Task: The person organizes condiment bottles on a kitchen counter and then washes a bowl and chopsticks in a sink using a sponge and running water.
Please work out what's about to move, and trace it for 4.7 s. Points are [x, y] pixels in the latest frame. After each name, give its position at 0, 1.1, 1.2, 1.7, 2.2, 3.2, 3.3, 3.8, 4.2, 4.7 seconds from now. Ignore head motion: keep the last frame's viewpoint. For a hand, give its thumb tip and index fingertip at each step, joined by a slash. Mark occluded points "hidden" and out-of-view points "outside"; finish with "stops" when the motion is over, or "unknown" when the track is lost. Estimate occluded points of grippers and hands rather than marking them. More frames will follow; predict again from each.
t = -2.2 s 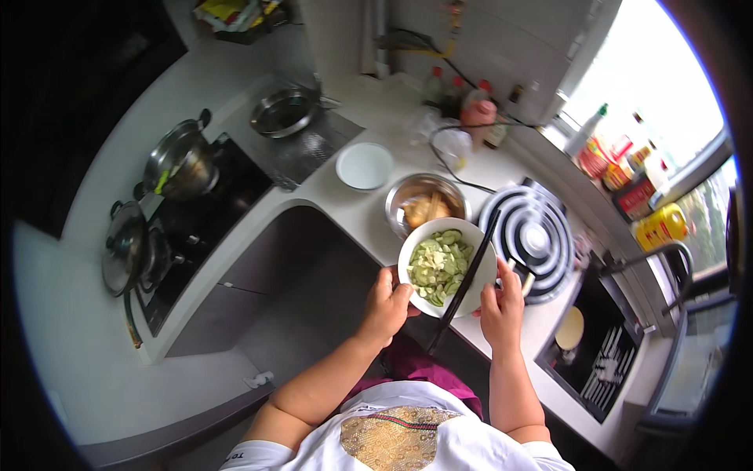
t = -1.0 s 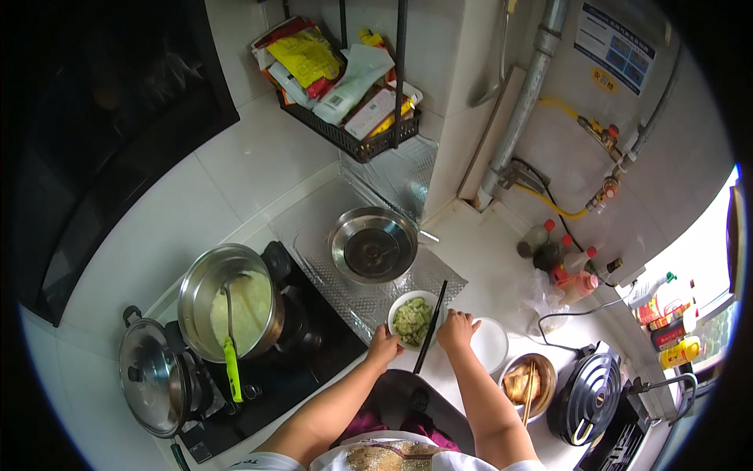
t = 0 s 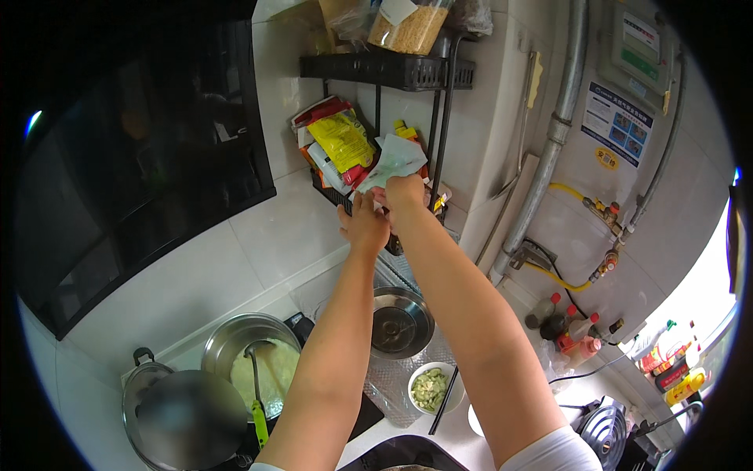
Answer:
white and pale green seasoning pouch: [393, 162] [384, 331] [385, 360] [386, 379] [386, 378] [392, 382] [393, 376] [383, 394] [390, 394] [390, 384]
left hand: [379, 211]/[370, 192] [377, 380]/[389, 355] [375, 393]/[387, 378] [385, 405]/[373, 392] [386, 404]/[367, 391] [388, 405]/[368, 392] [390, 402]/[371, 389] [378, 417]/[359, 404] [383, 416]/[364, 404] [385, 408]/[366, 396]
right hand: [389, 181]/[388, 182] [416, 345]/[411, 346] [415, 374]/[413, 377] [431, 406]/[431, 402] [438, 406]/[433, 400] [442, 411]/[442, 409] stops

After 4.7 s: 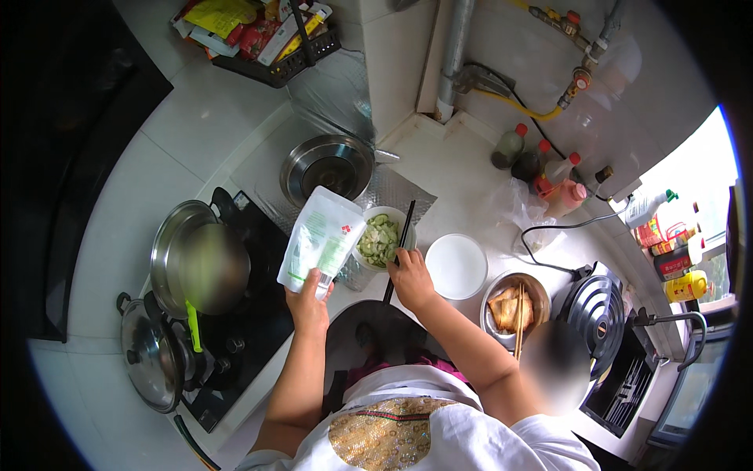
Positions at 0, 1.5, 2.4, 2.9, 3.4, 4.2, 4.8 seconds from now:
white and pale green seasoning pouch: [322, 240] [249, 46] [271, 22] stops
yellow and red seasoning packets: [221, 14] [221, 14] [221, 14] [225, 4] [202, 45] [331, 247] [324, 249]
left hand: [317, 269]/[301, 260] [225, 101]/[235, 102] [248, 35]/[241, 34] [222, 19]/[219, 23] [250, 92]/[239, 89] [318, 278]/[301, 260] [315, 280]/[293, 268]
right hand: [396, 273]/[394, 266] [264, 58]/[275, 79] [271, 51]/[293, 21] [254, 84]/[259, 58] [218, 73]/[236, 66] [365, 267]/[359, 262] [354, 259]/[346, 263]

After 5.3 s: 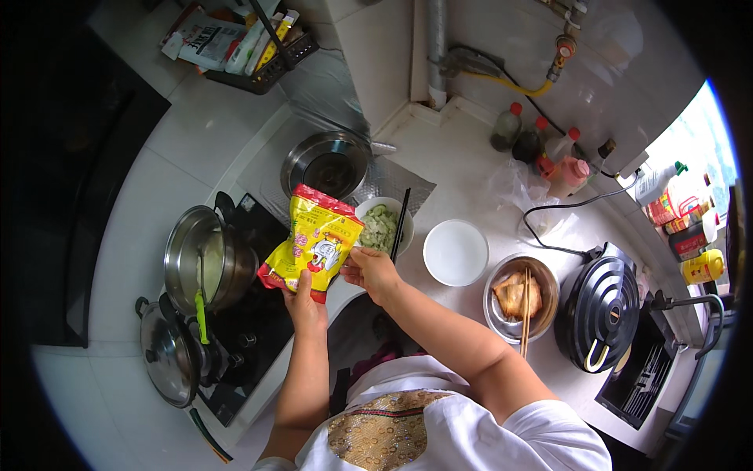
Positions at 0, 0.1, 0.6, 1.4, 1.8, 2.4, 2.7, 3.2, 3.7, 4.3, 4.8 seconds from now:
yellow and red seasoning packets: [316, 243] [313, 242] [289, 199] [185, 80] [179, 35] [206, 24] stops
small dark bottle with red flip cap: [528, 142] [528, 142] [528, 142] [528, 142] [528, 142] [528, 142] [528, 142] [528, 142] [528, 142] [525, 146] [512, 148]
left hand: [306, 270]/[296, 258] [303, 269]/[306, 257] [314, 228]/[329, 220] [172, 104]/[178, 99] [183, 42]/[174, 48] [216, 43]/[209, 44] [209, 51]/[197, 54] [463, 187]/[458, 174] [510, 195]/[506, 186] [507, 165]/[501, 154] [521, 173]/[498, 130]
right hand: [351, 249]/[344, 253] [346, 246]/[343, 248] [327, 203]/[328, 196] [210, 44]/[212, 45] [212, 37]/[212, 22] [214, 57]/[211, 41] [228, 73]/[234, 48] [469, 203]/[475, 187] [532, 182]/[535, 173] [529, 135]/[538, 125] [524, 145]/[533, 125]

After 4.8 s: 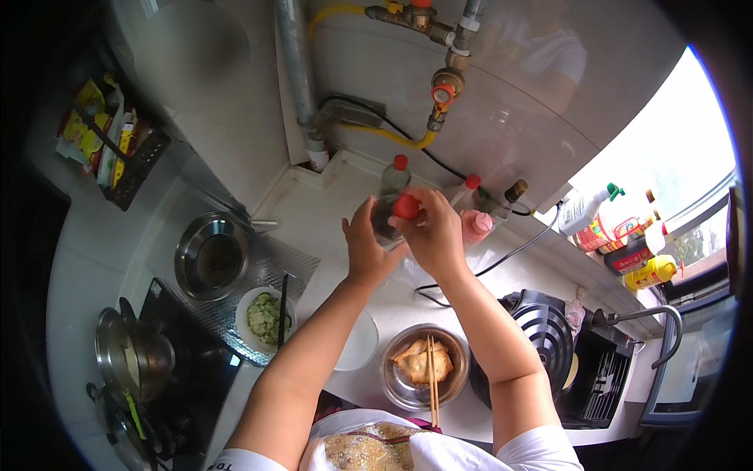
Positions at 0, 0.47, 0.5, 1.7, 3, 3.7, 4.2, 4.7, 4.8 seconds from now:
small dark bottle with red flip cap: [392, 219] [327, 342] [322, 351] [231, 344] [236, 336] [232, 338] [242, 332] [305, 308] [322, 301]
left hand: [408, 243]/[374, 200] [347, 364]/[317, 307] [342, 371]/[311, 316] [237, 361]/[212, 332] [245, 355]/[219, 325] [245, 354]/[215, 326] [265, 350]/[230, 311] [338, 319]/[305, 276] [353, 310]/[321, 270]
right hand: [399, 221]/[410, 194] [358, 347]/[329, 321] [355, 356]/[323, 330] [249, 378]/[250, 358] [244, 364]/[247, 344] [242, 366]/[243, 346] [237, 291]/[239, 278] [306, 298]/[305, 277] [327, 290]/[326, 270]

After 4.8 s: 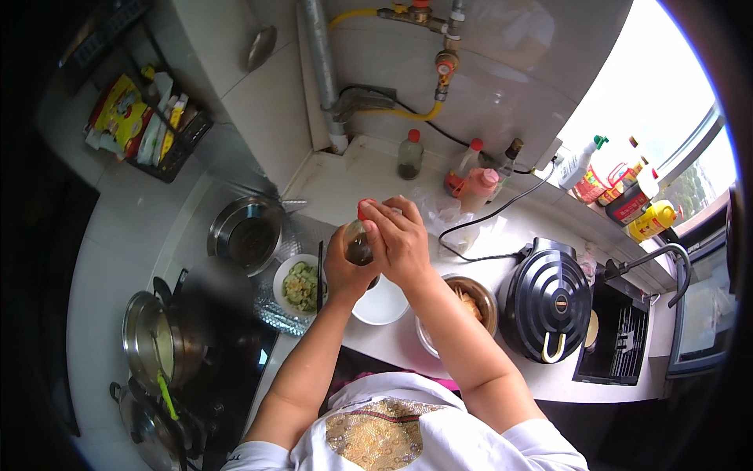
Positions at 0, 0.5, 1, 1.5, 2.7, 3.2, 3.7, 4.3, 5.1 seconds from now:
small dark bottle with red flip cap: [361, 241] [424, 157] [432, 171] stops
pink-lidded bottle: [478, 191] [478, 191] [478, 191] [478, 191] [498, 203] [519, 194] stops
left hand: [387, 254]/[355, 223] [433, 173]/[410, 149] [435, 184]/[417, 166] [432, 189]/[420, 179] [488, 205]/[488, 191] [508, 197]/[510, 187] [532, 189]/[532, 178] [620, 247]/[619, 229] [631, 210]/[624, 184]
right hand: [368, 221]/[367, 205] [435, 173]/[442, 164] [441, 172]/[439, 184] [446, 182]/[441, 185] [490, 207]/[507, 201] [506, 199]/[528, 200] [532, 225]/[546, 223] [626, 235]/[629, 231] [643, 198]/[644, 201]

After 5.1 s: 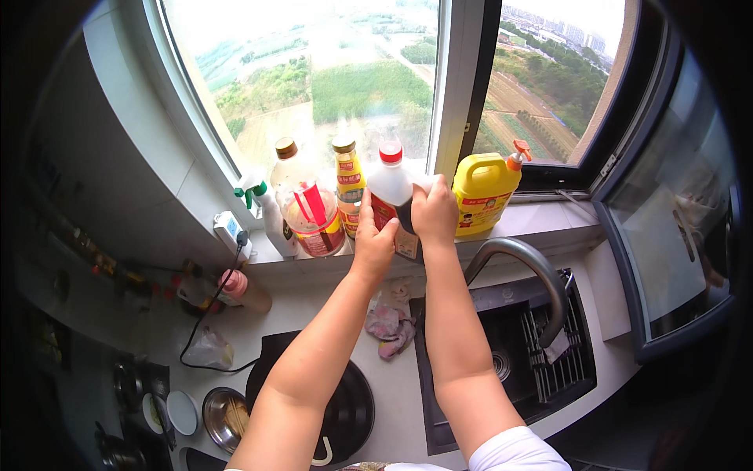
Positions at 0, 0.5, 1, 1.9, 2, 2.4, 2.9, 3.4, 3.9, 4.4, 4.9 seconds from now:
large plastic jug of dark sauce: [398, 206] [392, 280] outside [173, 466] [173, 460] [185, 451] [184, 450] [185, 451] [183, 450] [175, 463] [171, 457]
red screw cap: [391, 152] [367, 231] hidden outside [133, 467] [131, 458] [131, 460] [130, 461] [133, 449] hidden hidden
left hand: [395, 221]/[369, 189] [352, 282]/[332, 234] unknown
right hand: [417, 183]/[429, 183] [412, 272]/[423, 276] outside [177, 467]/[190, 466] [177, 461]/[191, 461] [181, 454]/[194, 455] [179, 453]/[192, 453] [180, 454]/[193, 453] [179, 455]/[194, 456] [160, 457]/[177, 463] [151, 443]/[170, 450]

